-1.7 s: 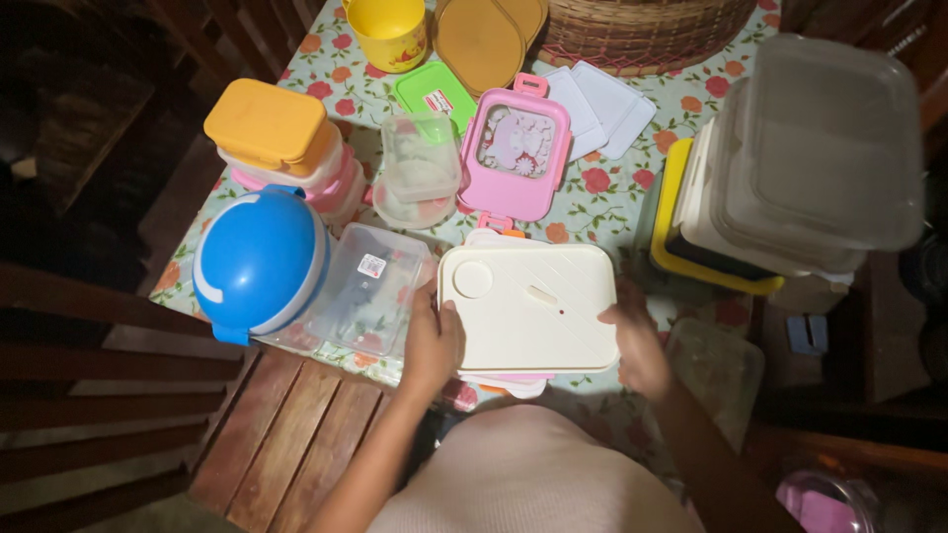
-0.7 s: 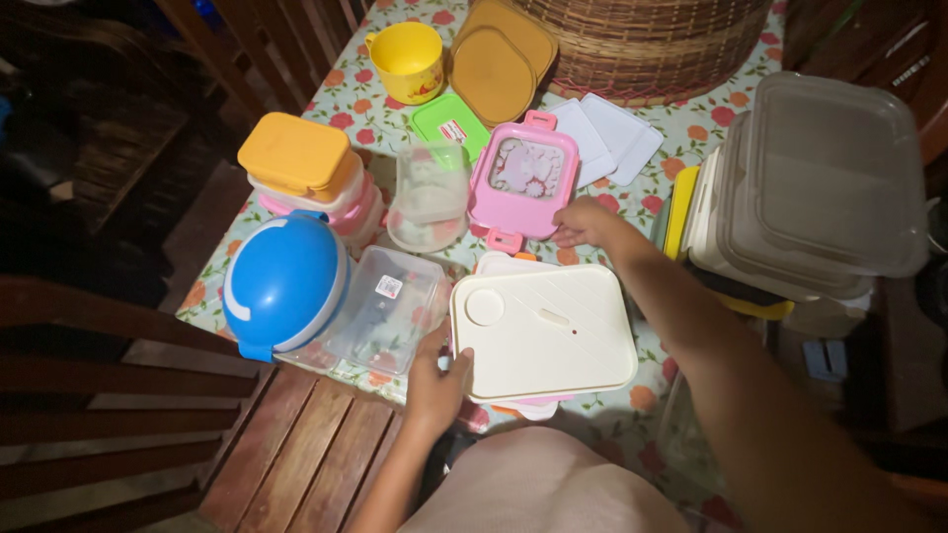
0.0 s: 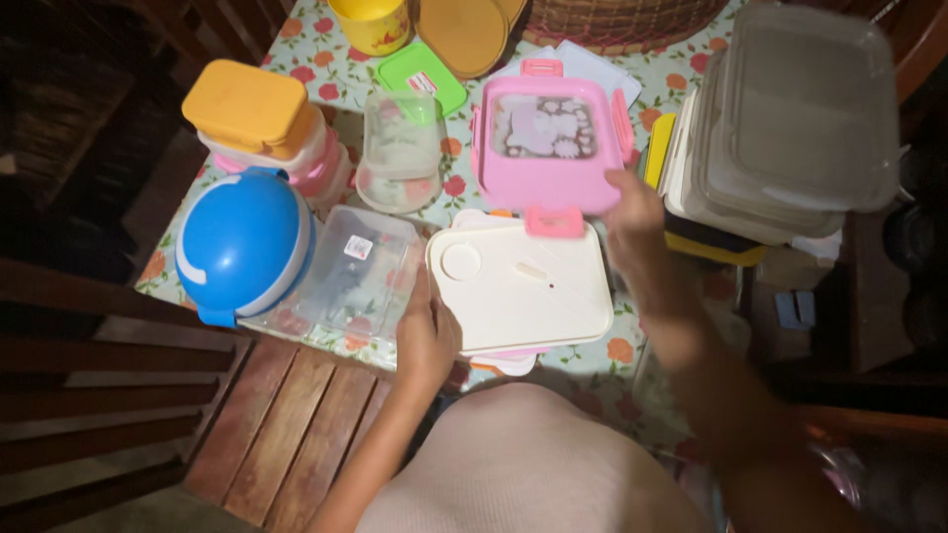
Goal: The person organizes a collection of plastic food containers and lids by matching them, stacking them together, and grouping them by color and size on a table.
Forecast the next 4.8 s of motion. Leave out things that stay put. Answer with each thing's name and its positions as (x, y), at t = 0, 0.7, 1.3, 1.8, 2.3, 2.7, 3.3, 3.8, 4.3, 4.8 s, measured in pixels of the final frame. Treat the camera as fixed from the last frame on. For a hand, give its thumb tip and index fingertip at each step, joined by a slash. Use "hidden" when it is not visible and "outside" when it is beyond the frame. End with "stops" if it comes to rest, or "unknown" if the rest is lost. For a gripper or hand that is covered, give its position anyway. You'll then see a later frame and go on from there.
pink cartoon lunch box lid: (550, 145) (550, 195) (565, 165) (544, 173) (542, 186) (542, 195) (542, 207) (548, 203) (608, 147) (520, 280)
left hand: (439, 303)/(420, 266) (436, 306)/(417, 271) (434, 298)/(423, 263) (421, 261)/(413, 242) (427, 257)/(420, 245) (432, 267)/(424, 246) (427, 273)/(418, 247) (429, 271)/(421, 237) (423, 283)/(416, 262) (426, 277)/(413, 259)
right hand: (608, 177)/(596, 169) (614, 231)/(599, 216) (646, 197)/(622, 183) (626, 190)/(605, 185) (615, 199)/(604, 198) (610, 213)/(598, 207) (604, 235)/(591, 220) (601, 235)/(591, 224) (641, 232)/(649, 195) (595, 295)/(575, 286)

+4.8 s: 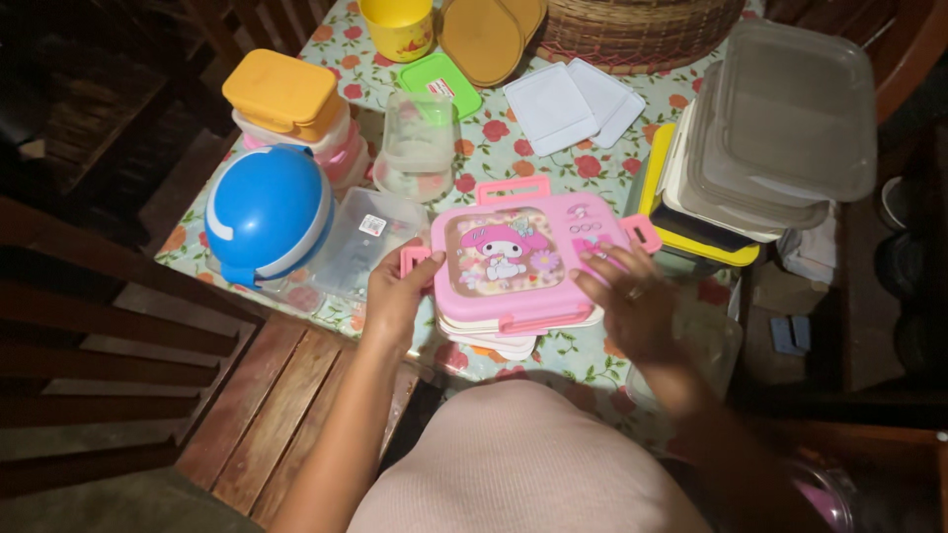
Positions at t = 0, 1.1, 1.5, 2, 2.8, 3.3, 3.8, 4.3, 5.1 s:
left hand: (436, 258)/(424, 244) (444, 280)/(416, 254) (455, 282)/(417, 248) (463, 277)/(433, 256) (461, 266)/(447, 270) (453, 275)/(436, 265) (467, 277)/(450, 260) (456, 266)/(442, 245) (459, 267)/(459, 262)
right hand: (596, 280)/(577, 271) (601, 281)/(618, 250) (605, 285)/(597, 274) (611, 287)/(608, 266) (611, 269)/(599, 248) (602, 267)/(591, 257) (623, 262)/(606, 265) (604, 267)/(587, 256) (593, 280)/(583, 263)

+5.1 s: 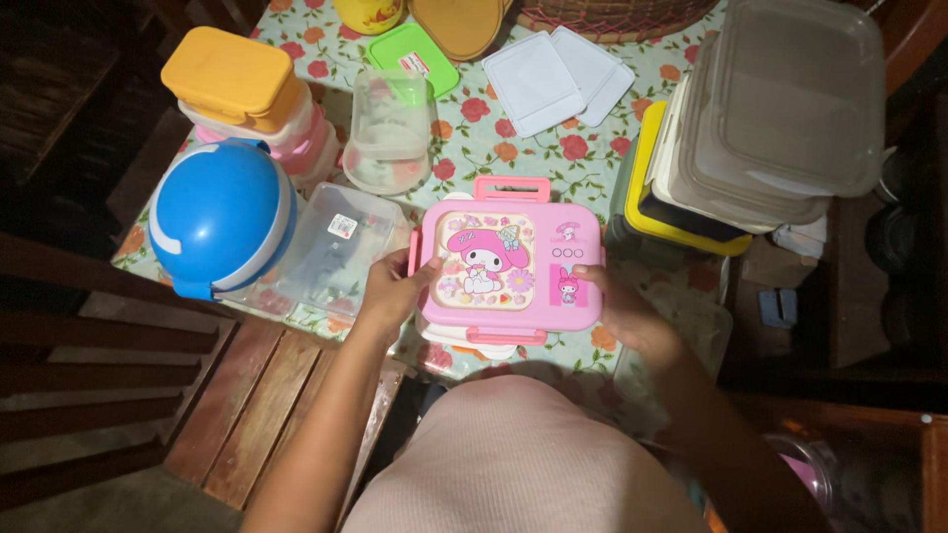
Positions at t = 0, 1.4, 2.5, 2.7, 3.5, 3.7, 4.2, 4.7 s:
pink lunch box with cream inner cover: (511, 278) (506, 275) (521, 276) (522, 281) (528, 222) (521, 207) (500, 228) (505, 220)
left hand: (438, 261)/(438, 255) (409, 249)/(423, 254) (425, 226)/(438, 229) (427, 221)/(439, 221) (449, 228)/(455, 193) (460, 257)/(454, 180) (498, 294)/(481, 200) (470, 240)/(463, 198)
right hand: (579, 270)/(569, 250) (517, 216)/(521, 191) (525, 219)/(523, 208) (538, 245)/(532, 222) (558, 294)/(585, 191) (546, 291)/(565, 187) (507, 276)/(502, 198) (524, 230)/(529, 193)

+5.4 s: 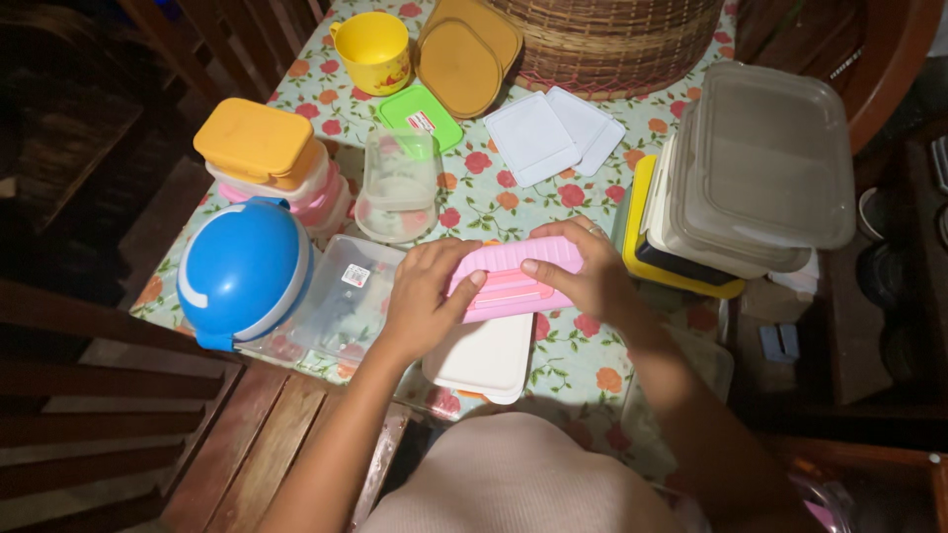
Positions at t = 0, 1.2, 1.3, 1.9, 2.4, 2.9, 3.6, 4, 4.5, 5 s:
pink cartoon lunch box lid: (515, 302) (516, 308) (505, 307) (501, 313) (501, 315) (504, 299) (525, 319) (520, 297) (520, 295) (526, 300)
pink lunch box with cream inner cover: (512, 265) (511, 267) (503, 267) (496, 266) (499, 270) (482, 249) (517, 280) (514, 261) (512, 261) (519, 264)
left hand: (482, 278)/(476, 244) (484, 342)/(442, 249) (469, 332)/(438, 232) (486, 269)/(455, 252) (503, 340)/(470, 231) (460, 319)/(432, 256) (472, 298)/(445, 253) (478, 277)/(467, 258) (479, 279)/(465, 258) (495, 355)/(477, 249)
right hand: (528, 270)/(536, 240) (561, 257)/(554, 230) (546, 259)/(544, 230) (521, 268)/(522, 242) (520, 265)/(523, 230) (587, 260)/(548, 248) (551, 292)/(585, 235) (538, 258)/(568, 221) (540, 257)/(561, 220) (542, 262)/(572, 218)

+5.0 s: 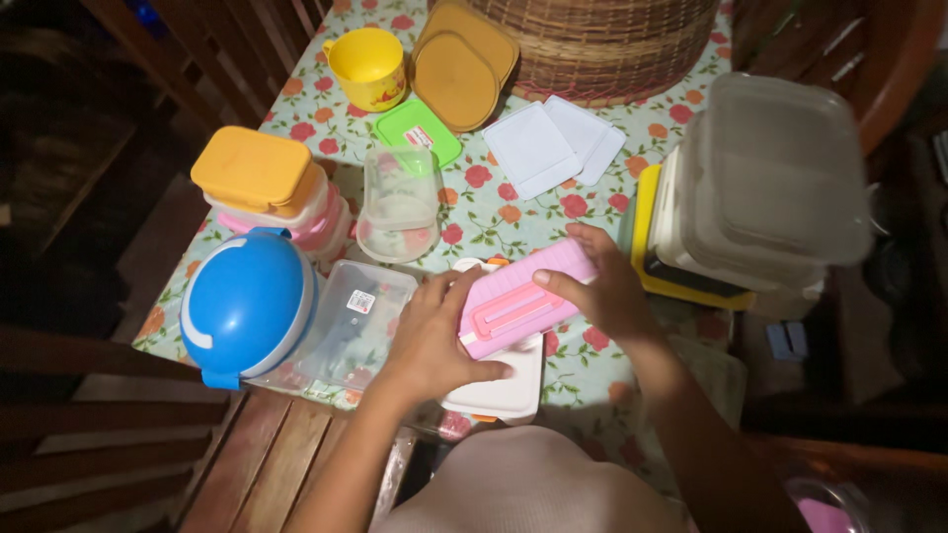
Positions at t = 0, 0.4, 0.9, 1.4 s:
pink cartoon lunch box lid: (530, 317) (534, 352) (581, 332) (562, 311)
pink lunch box with cream inner cover: (521, 281) (532, 313) (605, 293) (596, 276)
left hand: (501, 375)/(479, 269) (468, 375)/(492, 296) (459, 358)/(436, 338) (455, 340)/(447, 338)
right hand: (545, 279)/(573, 232) (577, 375)/(583, 272) (614, 377)/(672, 315) (602, 358)/(654, 309)

